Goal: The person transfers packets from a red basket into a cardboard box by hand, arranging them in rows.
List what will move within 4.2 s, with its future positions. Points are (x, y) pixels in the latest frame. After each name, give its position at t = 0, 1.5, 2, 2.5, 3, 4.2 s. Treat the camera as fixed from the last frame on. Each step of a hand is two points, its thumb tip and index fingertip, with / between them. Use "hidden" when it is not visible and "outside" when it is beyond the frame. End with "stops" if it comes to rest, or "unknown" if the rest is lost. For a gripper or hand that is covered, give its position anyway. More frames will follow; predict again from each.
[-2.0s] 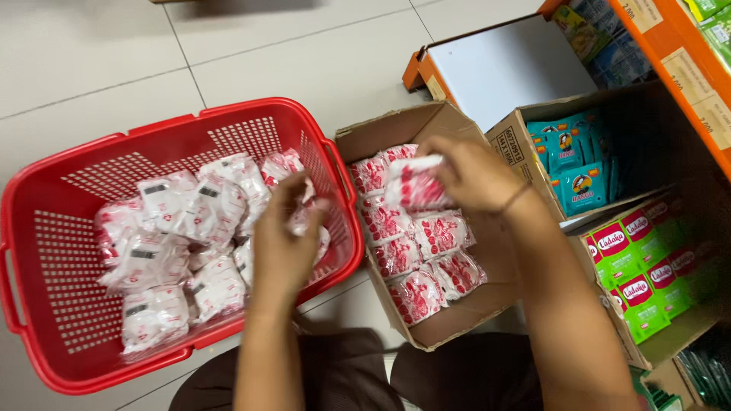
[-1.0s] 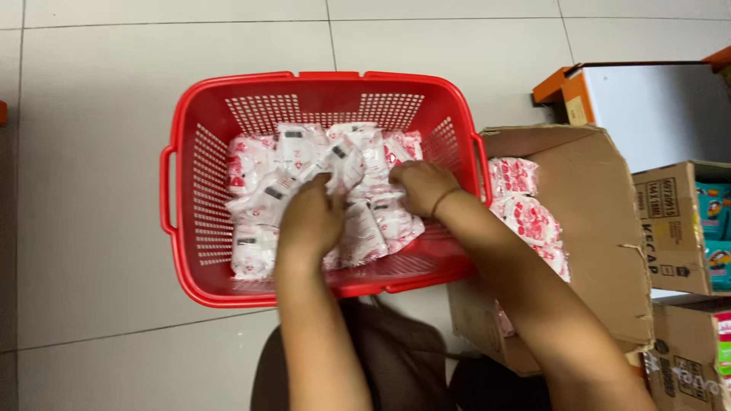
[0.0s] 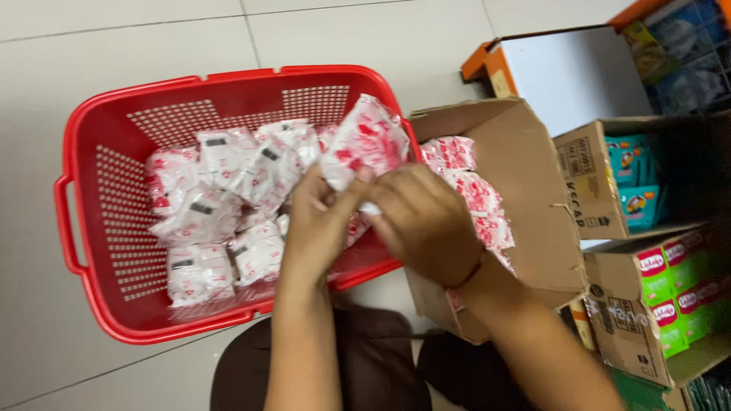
red and white packet: (365, 143) (450, 159) stops
red and white packet: (313, 239) (313, 239) (313, 239) (313, 239) (289, 227) (536, 233)
left hand: (371, 170)/(363, 164) (340, 167)/(335, 143) (336, 181)/(327, 165) (336, 224)/(291, 216) (289, 226)/(283, 238) (453, 227)/(439, 198)
right hand: (365, 206)/(362, 190) (460, 158)/(472, 139) (463, 189)/(454, 176) (494, 245)/(486, 231) (499, 249)/(494, 234) (571, 251)/(576, 237)

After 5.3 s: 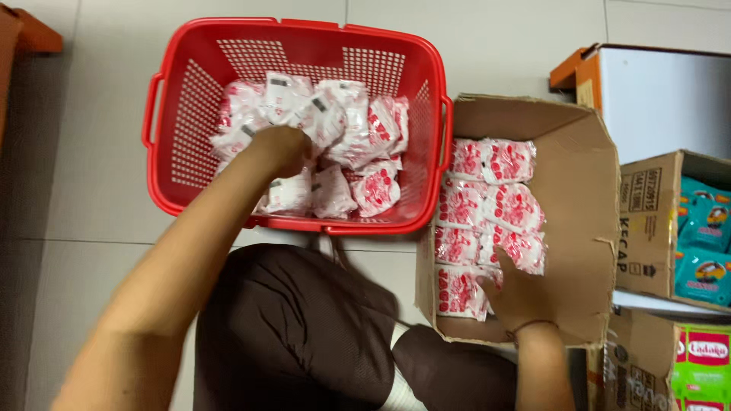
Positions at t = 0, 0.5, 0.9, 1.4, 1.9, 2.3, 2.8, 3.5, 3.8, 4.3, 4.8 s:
red and white packet: (288, 192) (292, 192) (355, 166) (555, 286) (591, 252) (518, 297) stops
red and white packet: (319, 119) (319, 119) (319, 119) (319, 119) (319, 119) (319, 119) (319, 119) (350, 156) (417, 306) (422, 341) (456, 329)
left hand: (291, 158)/(312, 159) (311, 207)/(304, 179) (326, 173)/(336, 170) (544, 270)/(547, 261) (590, 253)/(578, 243) (521, 304)/(515, 288) (435, 165)/(437, 153) (332, 134)/(346, 131) (401, 341)/(383, 333) (393, 357)/(397, 320) (381, 343)/(393, 310)
right hand: (479, 277)/(496, 245) (497, 269)/(499, 248) (504, 268)/(503, 244) (559, 295)/(567, 262) (580, 277)/(586, 269) (620, 293)/(626, 279) (562, 279)/(569, 267) (550, 281)/(544, 272) (491, 348)/(463, 288) (420, 363)/(432, 337) (472, 332)/(472, 308)

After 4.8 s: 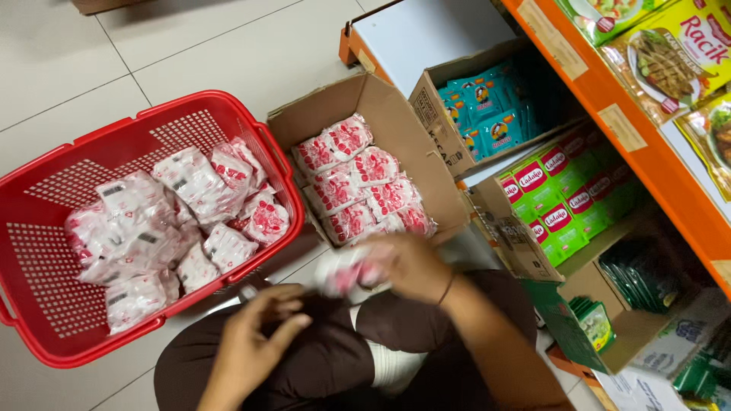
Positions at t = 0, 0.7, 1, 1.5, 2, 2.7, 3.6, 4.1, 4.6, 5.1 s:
red and white packet: (352, 271) (389, 195) (381, 191) (322, 198) hidden hidden hidden hidden hidden hidden
red and white packet: (137, 245) (120, 242) (153, 236) (243, 291) (378, 190) (390, 189) (395, 192) stops
red and white packet: (139, 300) (139, 300) (139, 300) (139, 300) (139, 300) (127, 296) (175, 282) (319, 283) (350, 183) (334, 191)
left hand: (307, 321)/(302, 291) (98, 253)/(82, 233) (149, 241)/(134, 226) (208, 341)/(216, 339) (216, 226)/(222, 216) (116, 288)/(111, 269) (144, 305)/(170, 258) (300, 327)/(295, 288) (179, 264)/(174, 238) (149, 274)/(161, 264)
right hand: (367, 264)/(357, 248) (404, 173)/(409, 168) (386, 196)/(400, 187) (306, 302)/(276, 221) (368, 191)/(371, 174) (347, 201)/(372, 201) (324, 212)/(301, 196) (334, 294)/(341, 280) (350, 183)/(376, 207) (321, 203)/(361, 204)

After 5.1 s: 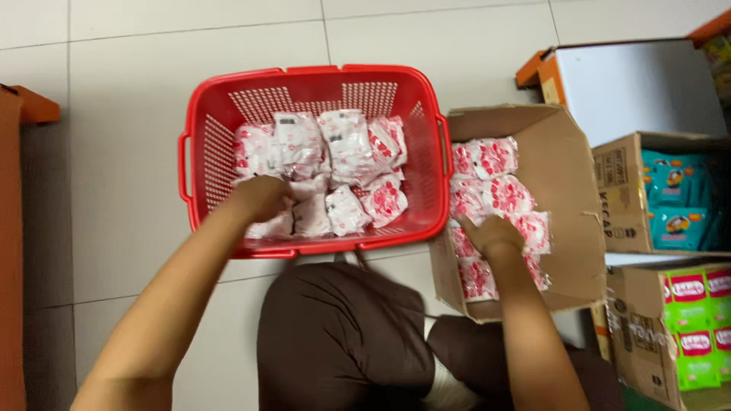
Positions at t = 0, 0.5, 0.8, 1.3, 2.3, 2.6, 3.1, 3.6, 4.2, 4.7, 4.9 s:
red and white packet: (312, 215) (307, 216) (324, 196) (471, 241) (475, 202) (470, 204) (470, 204) (470, 204) hidden hidden hidden
red and white packet: (257, 186) (257, 186) (257, 186) (257, 186) (244, 181) (256, 177) (355, 243) (429, 302) (462, 182) (467, 200) (467, 200)
left hand: (285, 205)/(294, 200) (314, 211)/(320, 205) (305, 194)/(297, 197) (467, 291)/(461, 278) (243, 186)/(243, 169) (259, 197)/(251, 175) (333, 269)/(323, 274) (402, 327)/(399, 329) (332, 232)/(329, 223) (304, 190)/(305, 166) (305, 135)/(268, 126)
right hand: (456, 212)/(487, 228) (521, 257)/(513, 273) (535, 263)/(529, 260) (459, 262)/(455, 263) (509, 217)/(529, 235) (489, 256)/(509, 287) (447, 275)/(417, 268) (439, 298)/(442, 282) (460, 169)/(469, 172) (502, 225)/(517, 231) (515, 301)/(515, 293)

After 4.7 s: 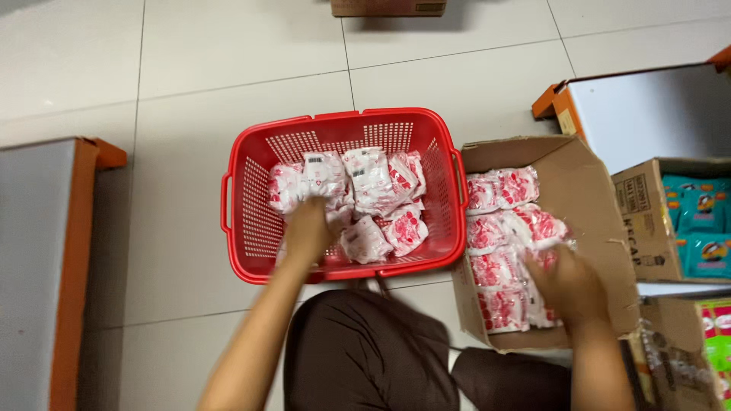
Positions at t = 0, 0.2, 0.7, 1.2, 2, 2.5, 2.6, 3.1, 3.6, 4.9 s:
red and white packet: (323, 175) (323, 178) (347, 180) (445, 330) (530, 185) stops
red and white packet: hidden hidden hidden (325, 181) (325, 181) (326, 178) (328, 181) (418, 270) (522, 180) (492, 181)
red and white packet: (287, 186) (287, 186) (287, 186) (287, 186) (287, 186) (287, 186) (287, 186) (287, 186) (287, 186) (397, 253)
left hand: (332, 223)/(333, 201) (334, 173)/(300, 166) (330, 188)/(332, 165) (438, 344)/(432, 340) (307, 237)/(301, 223) (322, 194)/(332, 169) (318, 184)/(319, 180) (415, 257)/(432, 246) (364, 240)/(361, 210) (393, 244)/(401, 233)
right hand: (524, 255)/(541, 261) (544, 334)/(544, 327) (566, 326)/(559, 318) (458, 356)/(445, 325) (518, 199)/(526, 203) (577, 292)/(559, 269) (582, 303)/(568, 284) (450, 317)/(460, 268) (517, 182)/(513, 189) (436, 280)/(445, 223)

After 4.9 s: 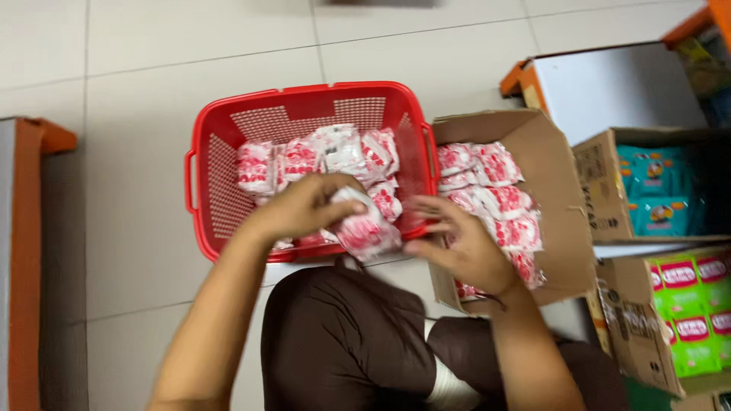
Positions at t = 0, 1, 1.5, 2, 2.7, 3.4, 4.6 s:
red and white packet: (363, 226) (461, 210) (466, 194) stops
red and white packet: (256, 166) (256, 166) (263, 163) (275, 162) (519, 201) (524, 203) (524, 203)
red and white packet: (298, 161) (298, 161) (298, 161) (298, 161) (298, 161) (313, 169) (481, 233)
left hand: (359, 217)/(367, 207) (271, 207)/(266, 199) (272, 191)/(265, 158) (258, 174)/(261, 158) (378, 230)/(386, 206) (329, 174)/(309, 151) (443, 265)/(450, 259)
right hand: (403, 251)/(411, 196) (459, 205)/(455, 189) (486, 222)/(490, 201) (523, 236)/(526, 218) (535, 217)/(529, 204) (516, 259)/(524, 247) (487, 234)/(488, 207)

